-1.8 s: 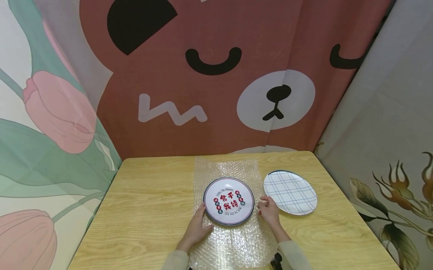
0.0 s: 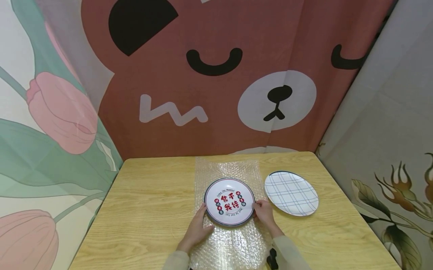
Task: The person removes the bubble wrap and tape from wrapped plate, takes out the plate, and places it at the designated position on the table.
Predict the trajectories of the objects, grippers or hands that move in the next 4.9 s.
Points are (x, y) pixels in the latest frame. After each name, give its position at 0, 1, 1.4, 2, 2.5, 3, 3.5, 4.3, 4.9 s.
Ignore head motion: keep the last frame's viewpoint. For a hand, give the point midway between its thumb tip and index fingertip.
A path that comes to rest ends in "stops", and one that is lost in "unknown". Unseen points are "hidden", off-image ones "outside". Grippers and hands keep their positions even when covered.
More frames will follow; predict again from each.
white plate with red Chinese characters: (229, 202) (230, 202) (230, 202) (230, 202) (234, 198) (238, 194) (243, 189) (254, 187) (262, 187)
right hand: (256, 205) (253, 208) (252, 208) (252, 208) (256, 205) (260, 203) (266, 200) (275, 199) (284, 201)

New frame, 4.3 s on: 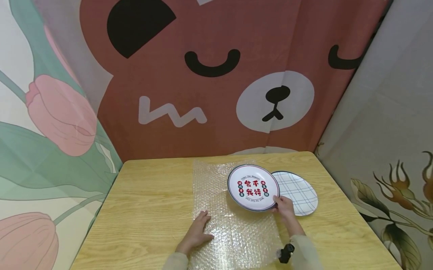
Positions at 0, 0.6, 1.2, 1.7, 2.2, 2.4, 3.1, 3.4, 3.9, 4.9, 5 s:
white plate with red Chinese characters: (253, 187) (261, 187) (265, 188) (268, 187) (271, 187) (272, 187) (275, 187) (278, 188) (280, 189) (285, 189) (285, 189)
right hand: (275, 199) (283, 201) (287, 201) (289, 201) (293, 201) (293, 201) (297, 202) (299, 202) (301, 203) (306, 206) (306, 206)

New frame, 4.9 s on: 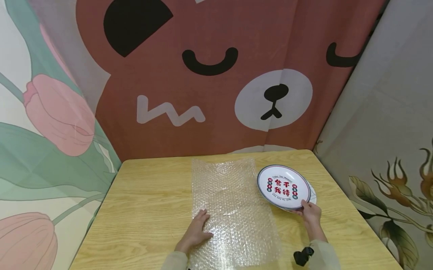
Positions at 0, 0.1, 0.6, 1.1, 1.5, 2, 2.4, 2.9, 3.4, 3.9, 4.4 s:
white plate with red Chinese characters: (283, 187) (284, 187) (286, 187) (289, 188) stops
right hand: (304, 203) (305, 204) (307, 204) (311, 204) (311, 206) (313, 207) stops

